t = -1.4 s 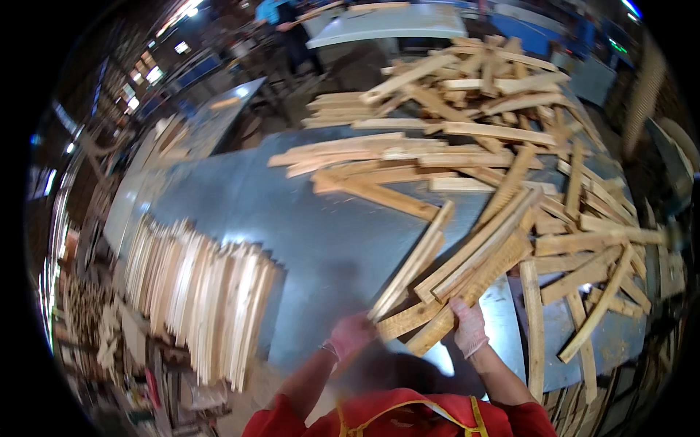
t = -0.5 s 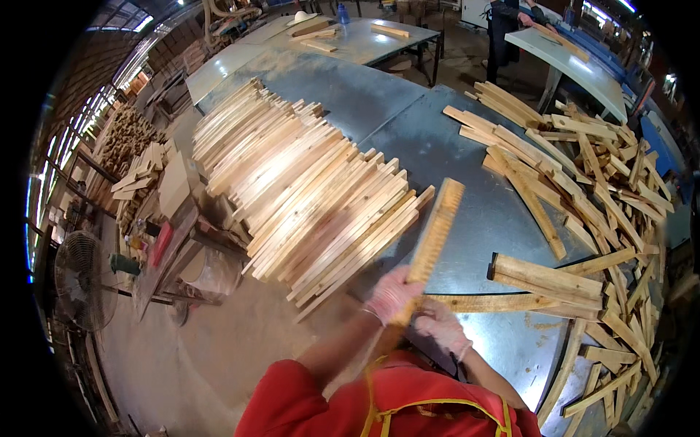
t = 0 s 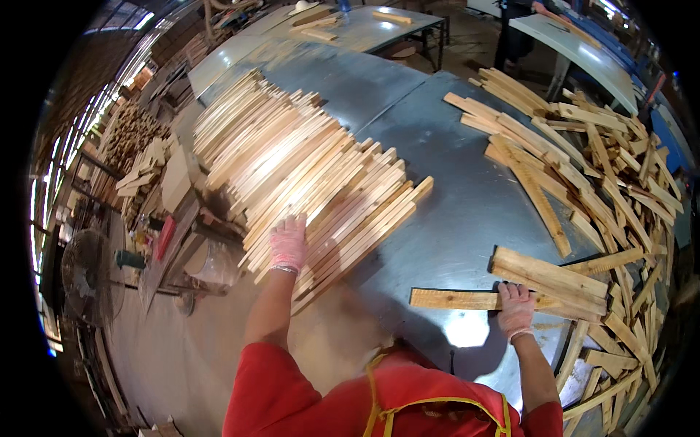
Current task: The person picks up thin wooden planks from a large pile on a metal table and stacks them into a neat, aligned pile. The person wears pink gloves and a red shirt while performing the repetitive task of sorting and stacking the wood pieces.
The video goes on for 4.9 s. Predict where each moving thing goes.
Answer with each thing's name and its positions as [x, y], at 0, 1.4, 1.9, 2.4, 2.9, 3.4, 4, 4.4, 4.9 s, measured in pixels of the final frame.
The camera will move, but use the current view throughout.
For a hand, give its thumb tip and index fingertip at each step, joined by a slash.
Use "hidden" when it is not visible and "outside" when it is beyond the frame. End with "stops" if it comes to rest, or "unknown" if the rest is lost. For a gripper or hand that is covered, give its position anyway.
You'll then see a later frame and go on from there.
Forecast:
dark-edged wooden plank: [498, 300] [373, 252] [373, 252] [373, 252] [373, 252] [373, 252] hidden hidden hidden
pale wooden plank: [550, 275] [548, 272] [533, 288] [422, 261] [409, 262] [399, 261] [384, 228] [384, 228] hidden
tan wooden plank: hidden hidden hidden [365, 243] [365, 243] [369, 223] [360, 228] hidden hidden
left hand: [304, 239]/[303, 217] [328, 262]/[329, 244] [295, 261]/[290, 235] [278, 288]/[278, 271] [331, 314]/[335, 311] [337, 249]/[345, 253] [337, 268]/[336, 267] [303, 260]/[299, 239] [481, 276]/[481, 256]
right hand: [502, 306]/[502, 286] [522, 282]/[532, 256] [525, 285]/[540, 264] [414, 248]/[420, 246] [387, 256]/[412, 242] [387, 260]/[405, 247] [337, 260]/[338, 255] [487, 317]/[492, 309] [552, 308]/[555, 307]

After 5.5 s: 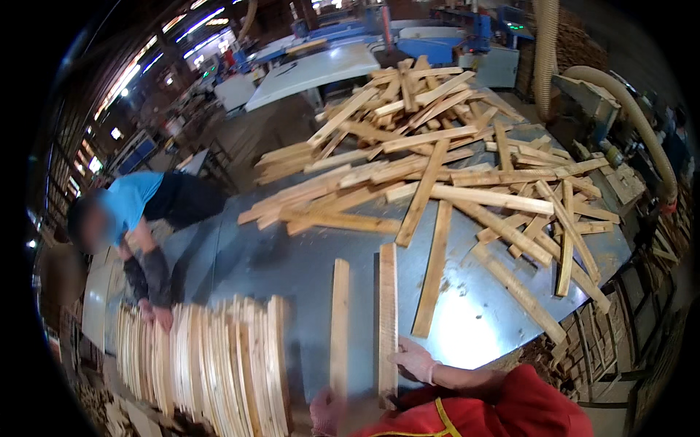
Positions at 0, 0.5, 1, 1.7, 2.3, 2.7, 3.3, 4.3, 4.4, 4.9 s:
pale wooden plank: [340, 328] [316, 347] [276, 368] hidden hidden hidden hidden hidden hidden hidden
reddish wooden plank: [387, 322] [324, 347] [289, 371] [289, 371] hidden hidden hidden hidden hidden hidden
yellowish wooden plank: [433, 268] [433, 268] [433, 268] [433, 268] [422, 275] [407, 303] [373, 332] [293, 352] hidden hidden
saw-marked wooden plank: hidden [443, 194] [412, 217] [402, 273] [296, 370] [294, 374] [294, 374] hidden hidden hidden
pale wooden plank: [520, 293] [520, 293] [520, 293] [520, 293] [520, 293] [520, 293] [482, 309] [306, 350] stops
saw-marked wooden plank: [423, 191] [423, 191] [423, 191] [423, 191] [423, 191] [423, 191] [423, 191] [352, 211] [355, 212] [371, 235]
golden wooden plank: [341, 221] [341, 221] [341, 221] [341, 221] [341, 221] [341, 221] [341, 221] [341, 221] [341, 221] [322, 246]
left hand: [341, 399]/[337, 394] [340, 402]/[328, 395] [341, 377]/[322, 362] [359, 364]/[340, 352] [307, 391]/[293, 379] [379, 367]/[355, 347] [361, 393]/[350, 378] [309, 385]/[296, 377] stops
right hand: [391, 360]/[390, 344] [367, 377]/[366, 358] [462, 241]/[466, 225] [413, 305]/[418, 285] [403, 321]/[401, 303] [398, 343]/[383, 329] [472, 312]/[474, 289] [358, 239]/[371, 229] [347, 222]/[367, 206] [378, 268]/[374, 234]

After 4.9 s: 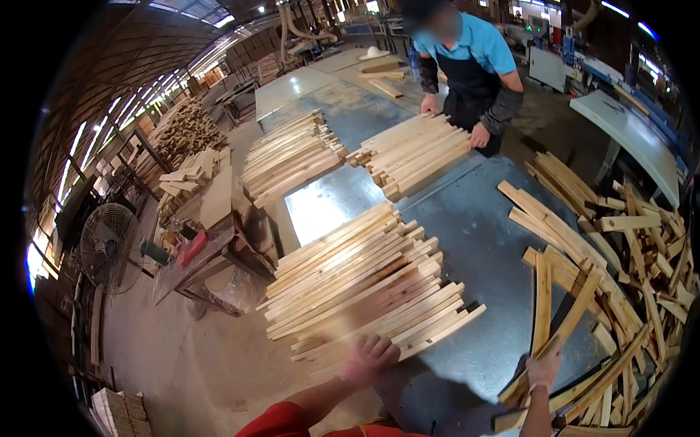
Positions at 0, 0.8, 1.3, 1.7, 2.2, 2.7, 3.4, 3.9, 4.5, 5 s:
saw-marked wooden plank: [560, 333] [410, 356] [398, 365] [398, 365] hidden hidden hidden hidden hidden hidden
golden wooden plank: [542, 306] outside outside [510, 406] [432, 381] [423, 372] [429, 374] [439, 371] [442, 380] [398, 329]
brown wooden plank: hidden [582, 436] [582, 436] [563, 429] [472, 390] [427, 376] [440, 378] [453, 379] [448, 388] [408, 340]
left hand: [391, 361]/[394, 351] [391, 368]/[405, 349] [431, 407]/[444, 385] [441, 417]/[453, 395] [388, 417]/[399, 414] [315, 366]/[317, 373] [355, 423]/[357, 420] [378, 427]/[374, 394] [361, 424]/[366, 407] [369, 394]/[379, 354]
right hand: [534, 361]/[564, 338] [455, 400]/[469, 389] [509, 432]/[528, 423] outside/[570, 429] [473, 384]/[484, 373] [431, 386]/[443, 376] [430, 376]/[455, 364] [440, 384]/[454, 370] [433, 387]/[459, 376] [394, 360]/[416, 351]

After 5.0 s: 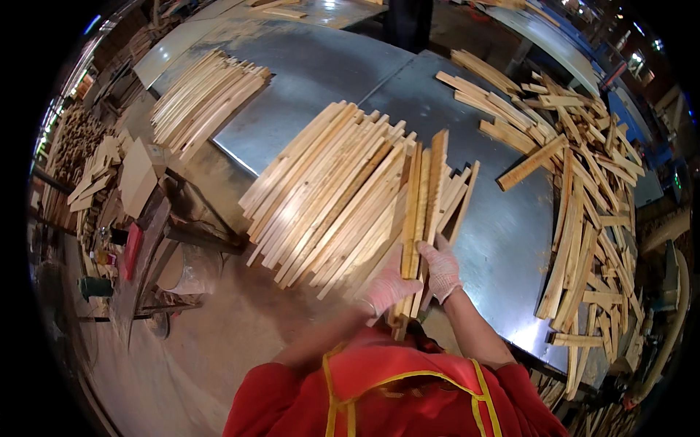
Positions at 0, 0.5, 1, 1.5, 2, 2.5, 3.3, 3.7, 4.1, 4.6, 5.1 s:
golden wooden plank: [412, 213] [369, 178] [399, 195] [399, 218] [370, 198] [370, 198] hidden hidden hidden hidden hidden
brown wooden plank: [430, 219] [385, 196] [422, 229] [404, 226] [379, 211] [372, 203] hidden hidden hidden hidden hidden
thin wooden plank: [459, 224] [459, 224] [459, 224] [459, 224] [459, 224] [445, 232] [443, 226] [393, 164] [351, 144] [339, 152] [339, 152]
pale wooden plank: hidden hidden hidden hidden hidden hidden hidden hidden [537, 216] [529, 231] [447, 211]
left hand: [421, 287]/[403, 247] [370, 270]/[352, 226] [390, 266]/[375, 240] [368, 272]/[364, 242] [346, 267]/[339, 236] [336, 262]/[335, 238] [420, 277]/[422, 272] [349, 245]/[360, 227] [306, 196]/[308, 183] [333, 337]/[334, 319] [353, 382]/[352, 378]
right hand: [423, 245]/[431, 231] [361, 236]/[365, 231] [415, 229]/[414, 221] [392, 239]/[399, 233] [362, 240]/[371, 229] [433, 260]/[447, 244] [424, 244]/[427, 251] [352, 181]/[365, 201] [342, 164]/[352, 155] [521, 267]/[534, 256] [445, 235]/[462, 218]

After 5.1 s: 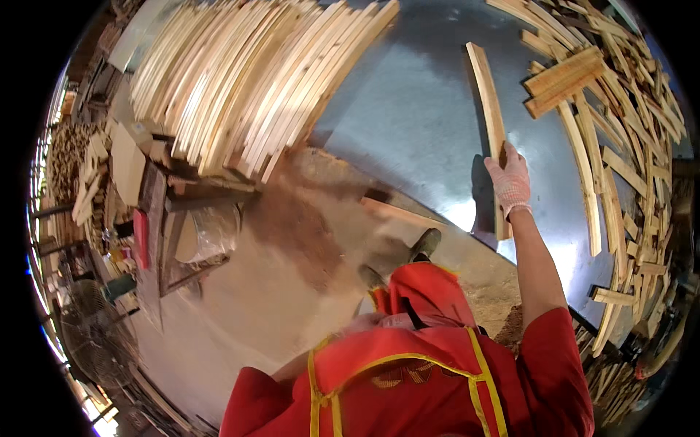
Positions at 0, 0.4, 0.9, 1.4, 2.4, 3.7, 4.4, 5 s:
tan wooden plank: [402, 213] [402, 213] [377, 226] [351, 239] [340, 84] [351, 81] hidden hidden
pale wooden plank: [494, 137] [497, 137] [500, 161] [495, 152] [435, 110] [441, 115] [338, 76] hidden
golden wooden plank: hidden hidden hidden hidden hidden [467, 133] [371, 97] [367, 98]
tan wooden plank: hidden hidden hidden hidden hidden [590, 117] [593, 117] [514, 121]
pale wooden plank: hidden hidden hidden hidden [624, 219] [624, 219] [624, 219] [600, 215]
left hand: [390, 338]/[389, 330] [374, 307]/[378, 305] [362, 221]/[362, 218] [361, 250]/[359, 251] [300, 183]/[293, 164] [395, 167]/[399, 165] [333, 143]/[324, 119] [472, 181]/[464, 148]
right hand: [489, 163]/[508, 143] [497, 165]/[511, 140] [487, 172]/[505, 148] [483, 174]/[500, 146] [427, 142]/[441, 124] [426, 167]/[425, 155] [559, 162]/[573, 159] [590, 210]/[603, 222]

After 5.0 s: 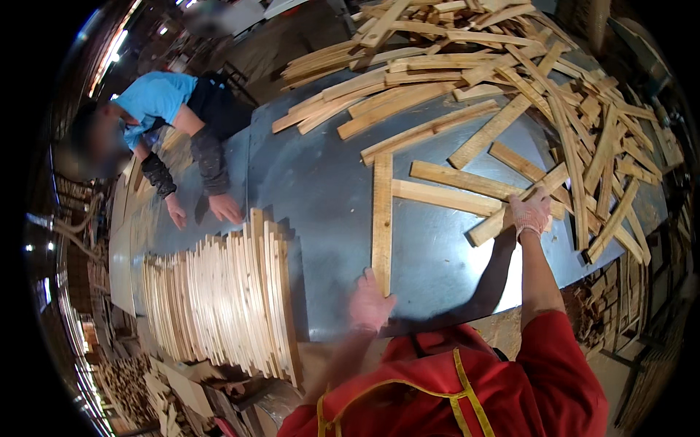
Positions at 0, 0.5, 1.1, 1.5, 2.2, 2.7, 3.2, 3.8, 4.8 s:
tan wooden plank: [382, 226] [295, 302] [289, 292] hidden hidden hidden hidden hidden hidden
pale wooden plank: [520, 204] [401, 285] [309, 302] hidden hidden hidden hidden hidden hidden
bunch of tan wooden planks: hidden hidden [578, 172] [567, 153] [571, 218] [355, 283] [296, 296] [299, 302] [299, 302]
pair of wooden planks: [465, 191] [465, 191] [465, 191] [465, 191] [465, 191] [465, 191] [474, 212] [412, 268] [406, 267]
saw-marked wooden plank: hidden hidden hidden hidden [571, 162] [571, 162] [571, 162] [562, 171] [296, 305]
left hand: [391, 293]/[371, 274] [313, 348]/[296, 334] [318, 335]/[306, 321] [332, 328]/[314, 303] [414, 310]/[405, 285] [370, 297]/[363, 290] [320, 314]/[297, 296] [408, 279]/[390, 256] [330, 319]/[315, 303]
right hand: [517, 198]/[539, 190] [417, 289]/[422, 260] [382, 299]/[382, 286] [571, 204]/[584, 195] [545, 253]/[564, 237] [401, 334]/[397, 309] [477, 226]/[475, 191] [563, 185]/[582, 175] [427, 283]/[443, 254]

